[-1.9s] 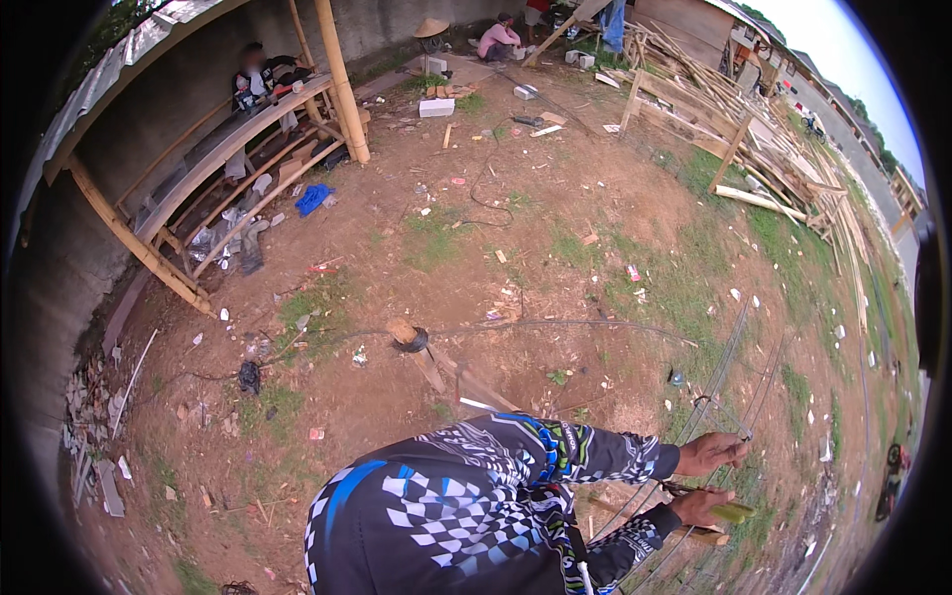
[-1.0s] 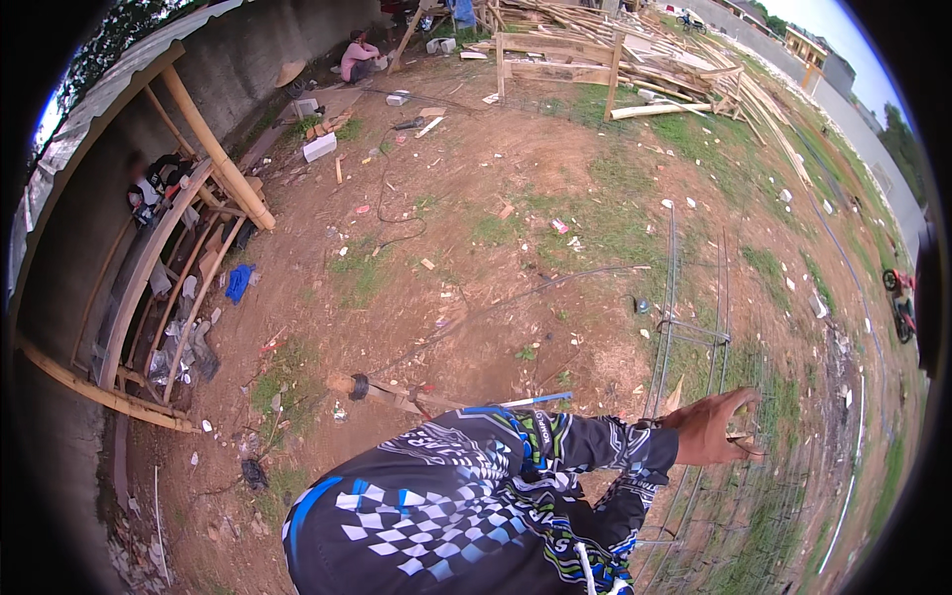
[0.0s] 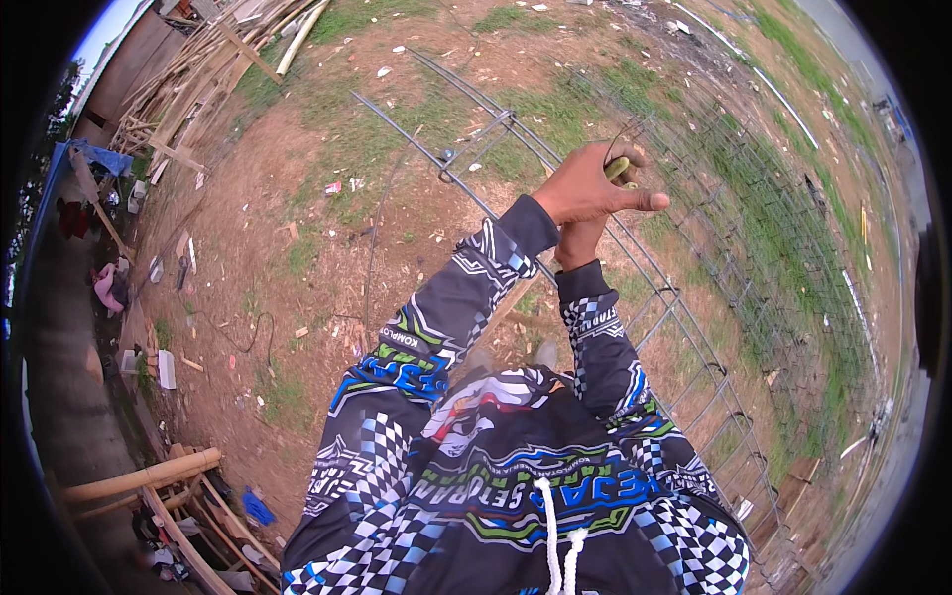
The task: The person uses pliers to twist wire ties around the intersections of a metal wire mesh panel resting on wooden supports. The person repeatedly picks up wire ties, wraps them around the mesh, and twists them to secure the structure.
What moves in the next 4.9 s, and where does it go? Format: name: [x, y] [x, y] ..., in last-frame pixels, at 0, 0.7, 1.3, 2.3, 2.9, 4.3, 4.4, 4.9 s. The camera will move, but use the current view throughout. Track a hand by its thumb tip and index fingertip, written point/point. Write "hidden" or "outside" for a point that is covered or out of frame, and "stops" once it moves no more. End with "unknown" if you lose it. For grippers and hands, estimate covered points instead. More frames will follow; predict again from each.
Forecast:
pliers with yellow-green handles: [616, 170] [559, 222] [568, 194] [582, 187] [545, 192] [545, 188] [567, 185] [526, 218]
thin dark wire tie: [625, 134] [595, 144] [568, 154] hidden hidden hidden hidden hidden
left hand: [657, 208]/[629, 177] [613, 195]/[583, 209] [609, 197]/[584, 201] [630, 201]/[586, 205] [595, 227]/[527, 152] [565, 148]/[582, 157] [543, 139]/[583, 161] [506, 133]/[545, 179]
right hand: [557, 188]/[574, 174] [515, 219]/[529, 192] [510, 228]/[525, 200] [512, 221]/[535, 204] [516, 197]/[532, 198] [507, 200]/[522, 180] [523, 201]/[539, 187] [503, 239]/[520, 208]

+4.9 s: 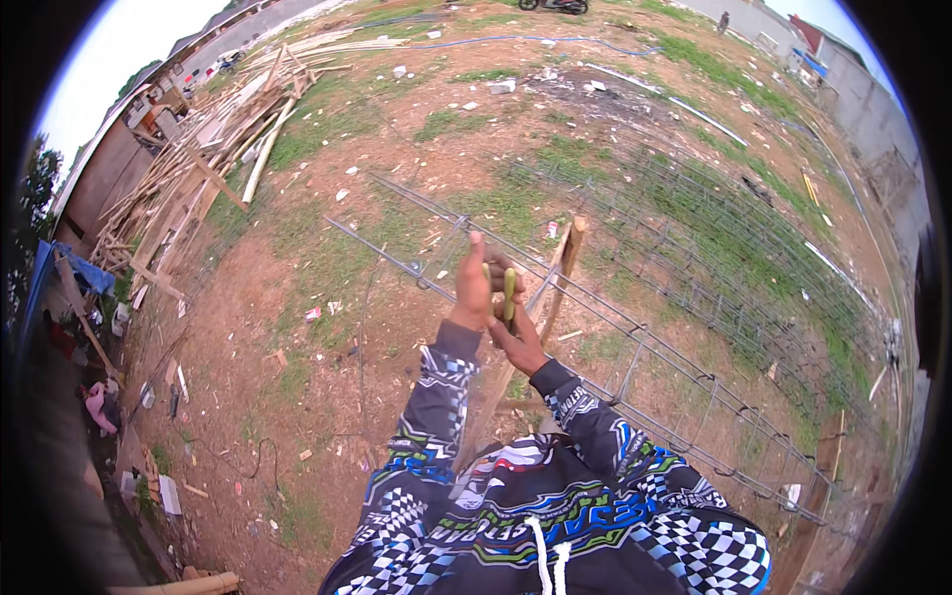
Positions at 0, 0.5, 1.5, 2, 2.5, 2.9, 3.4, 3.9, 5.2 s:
pliers with yellow-green handles: [504, 300] [561, 340] [461, 372] [489, 379] [524, 389] [524, 389] hidden hidden hidden
thin dark wire tie: hidden [372, 295] [337, 361] [380, 357] [703, 339] [676, 344] [623, 365] [633, 332] [629, 338]
left hand: [476, 232]/[514, 264] [332, 285]/[376, 283] [298, 351]/[341, 347] [341, 366]/[395, 350] [678, 390]/[690, 368] [680, 315]/[672, 308] [625, 349]/[611, 352] [624, 325]/[616, 316] [640, 337]/[632, 332]
right hand: [489, 323]/[498, 294] [590, 302]/[575, 304] [477, 379]/[481, 378] [471, 383]/[467, 378] [729, 313]/[710, 306] [684, 351]/[670, 363] [624, 380]/[624, 387] [639, 351]/[642, 357] [633, 344]/[634, 350]

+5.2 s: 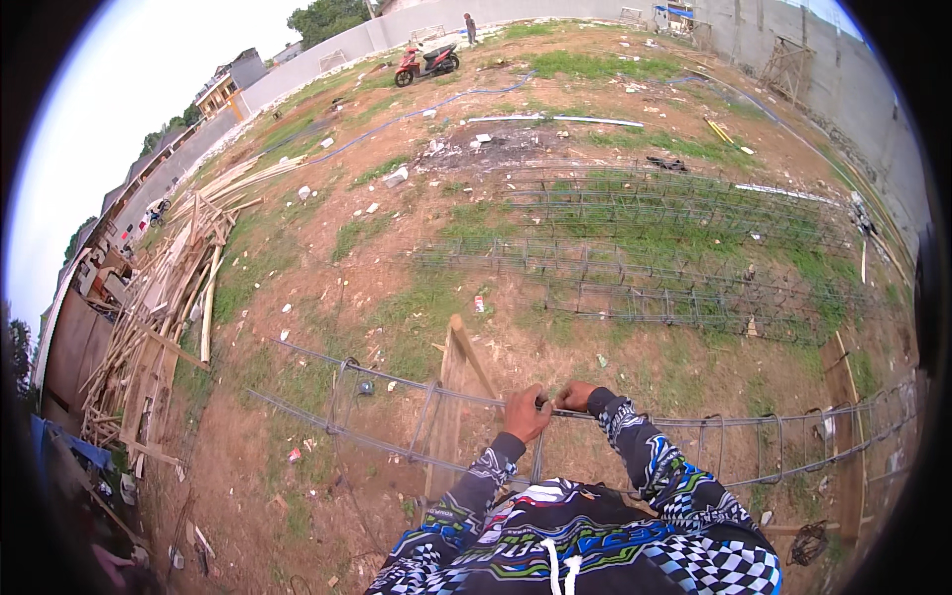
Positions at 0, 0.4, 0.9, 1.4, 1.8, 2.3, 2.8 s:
thin dark wire tie: [547, 403] [557, 404] [549, 399] [551, 402] [558, 408] [569, 381] [580, 401]
left hand: [553, 402]/[543, 400] [551, 395]/[542, 394] [554, 397]/[545, 396] [557, 395]/[547, 393] [553, 405]/[554, 392] [568, 394]/[562, 382] [568, 401]/[567, 392]
right hand: [557, 405]/[563, 408] [582, 417]/[577, 422] [553, 440]/[558, 408] [555, 426]/[556, 416] [568, 426]/[573, 423] [576, 376]/[585, 369] [597, 414]/[601, 411]

